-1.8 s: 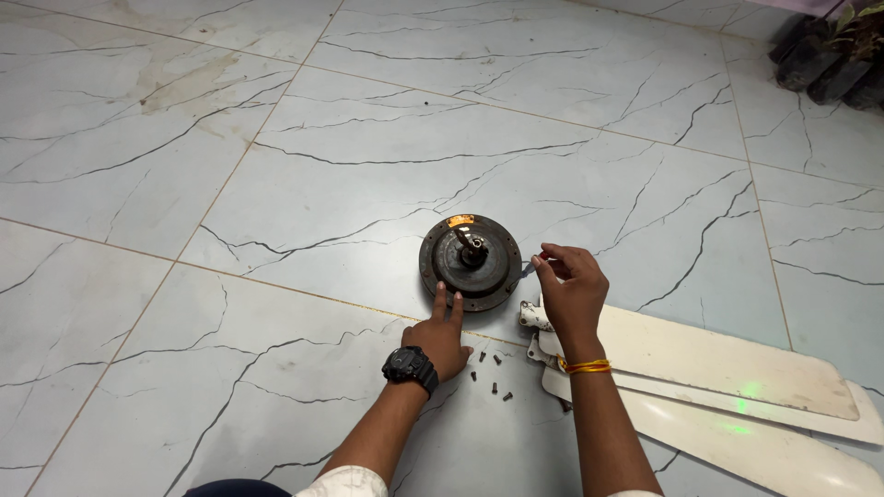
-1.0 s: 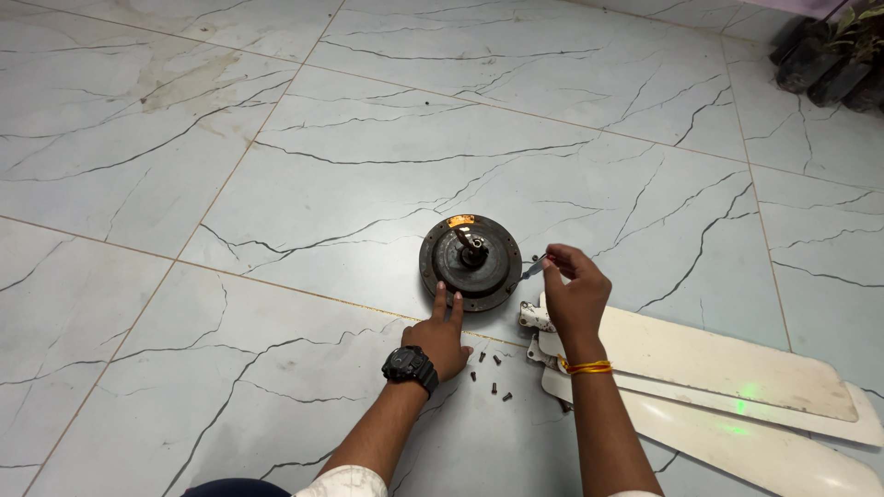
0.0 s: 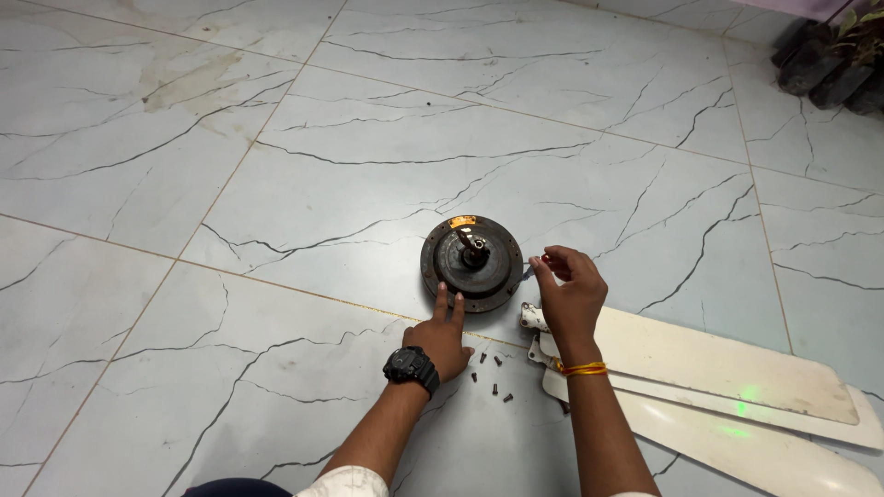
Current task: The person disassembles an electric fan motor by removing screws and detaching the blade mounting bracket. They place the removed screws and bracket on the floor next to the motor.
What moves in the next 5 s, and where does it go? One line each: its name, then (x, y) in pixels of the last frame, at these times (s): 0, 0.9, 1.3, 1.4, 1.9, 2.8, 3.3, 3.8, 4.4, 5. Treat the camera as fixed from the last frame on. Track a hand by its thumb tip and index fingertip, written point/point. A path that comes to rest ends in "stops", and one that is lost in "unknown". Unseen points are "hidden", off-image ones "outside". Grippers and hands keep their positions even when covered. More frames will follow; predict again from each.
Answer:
small screwdriver with red cap: (529, 272) (529, 271) (531, 270) (529, 270) (528, 271) (530, 270) (528, 272) (527, 271) (480, 275) (449, 269)
left hand: (469, 355)/(459, 295) (468, 354)/(460, 294) (469, 353)/(459, 294) (469, 353)/(459, 294) (469, 353)/(459, 294) (469, 352)/(460, 293) (469, 353)/(460, 295) (469, 353)/(459, 294) (469, 352)/(459, 294) (465, 342)/(457, 317)
right hand: (536, 260)/(547, 251) (538, 259)/(544, 248) (541, 259)/(549, 247) (538, 259)/(546, 251) (539, 260)/(542, 249) (541, 260)/(546, 250) (537, 262)/(542, 253) (536, 261)/(543, 249) (490, 299)/(504, 252) (468, 321)/(453, 294)

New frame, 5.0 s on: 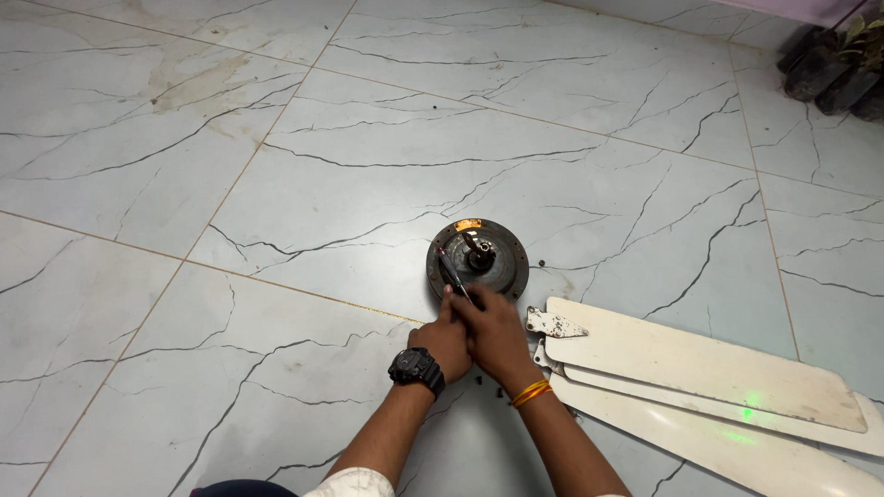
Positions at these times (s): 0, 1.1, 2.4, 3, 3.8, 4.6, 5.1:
small screwdriver with red cap: (453, 273) (544, 255) (551, 282) (522, 295) (527, 296) (518, 304) (516, 309)
long dark screw: hidden (510, 292) (510, 292) (510, 293) (511, 292) (446, 428) (446, 428)
left hand: (468, 346)/(460, 321) (471, 357)/(464, 299) (469, 357)/(462, 299) (471, 356)/(462, 298) (471, 355)/(461, 297) (466, 352)/(447, 293) (480, 358)/(474, 308)
right hand: (471, 325)/(457, 298) (517, 282)/(526, 267) (542, 280)/(544, 276) (511, 293)/(520, 293) (518, 294)/(522, 299) (501, 316)/(524, 301) (496, 319)/(524, 282)

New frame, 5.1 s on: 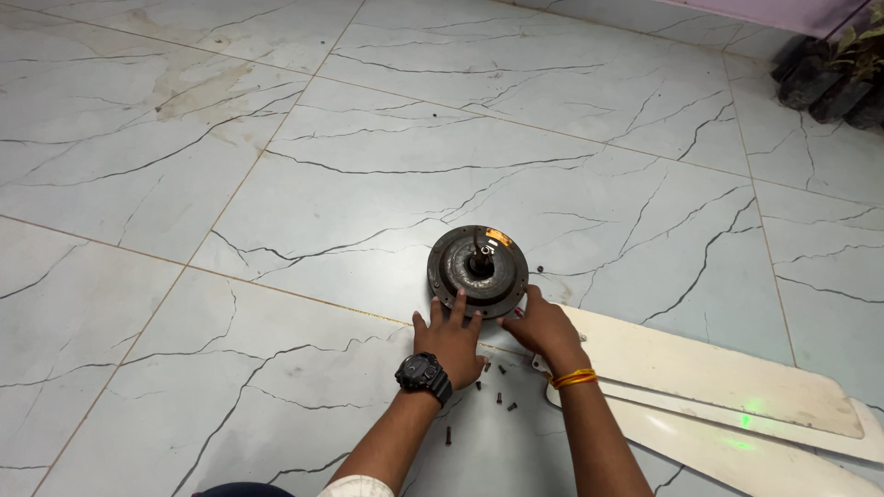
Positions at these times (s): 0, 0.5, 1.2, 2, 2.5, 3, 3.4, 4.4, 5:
small screwdriver with red cap: (519, 313) (525, 314) (548, 296) (537, 284) stops
right hand: (499, 324)/(528, 286) (510, 323)/(520, 315) (552, 273)/(563, 273) (544, 271)/(553, 266) (546, 270)/(556, 266) (545, 270)/(553, 266) (544, 270)/(552, 266) (528, 270)/(542, 262) (539, 274)/(539, 257)

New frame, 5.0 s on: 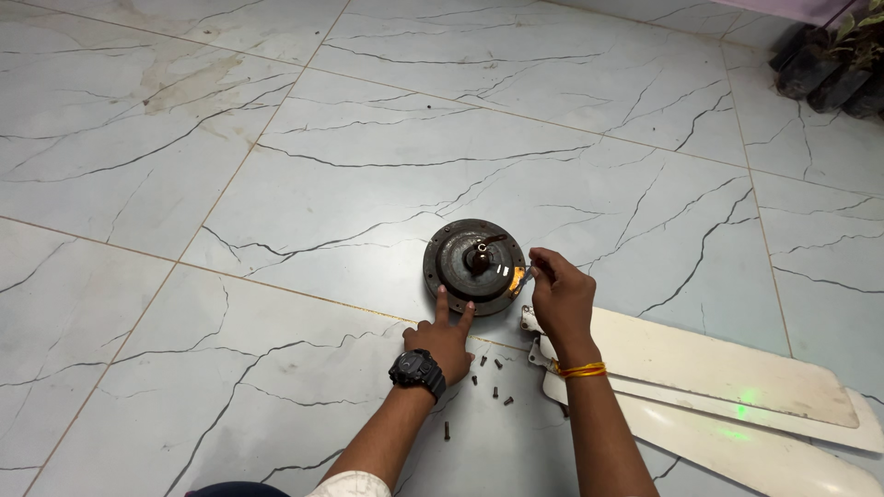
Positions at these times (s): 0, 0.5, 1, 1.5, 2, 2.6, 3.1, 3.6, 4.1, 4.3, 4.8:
right hand: (535, 267)/(535, 251) (533, 264)/(540, 254) (531, 262)/(534, 254) (533, 261)/(540, 249) (539, 261)/(542, 249) (541, 259)/(553, 246) (541, 259)/(546, 252) stops

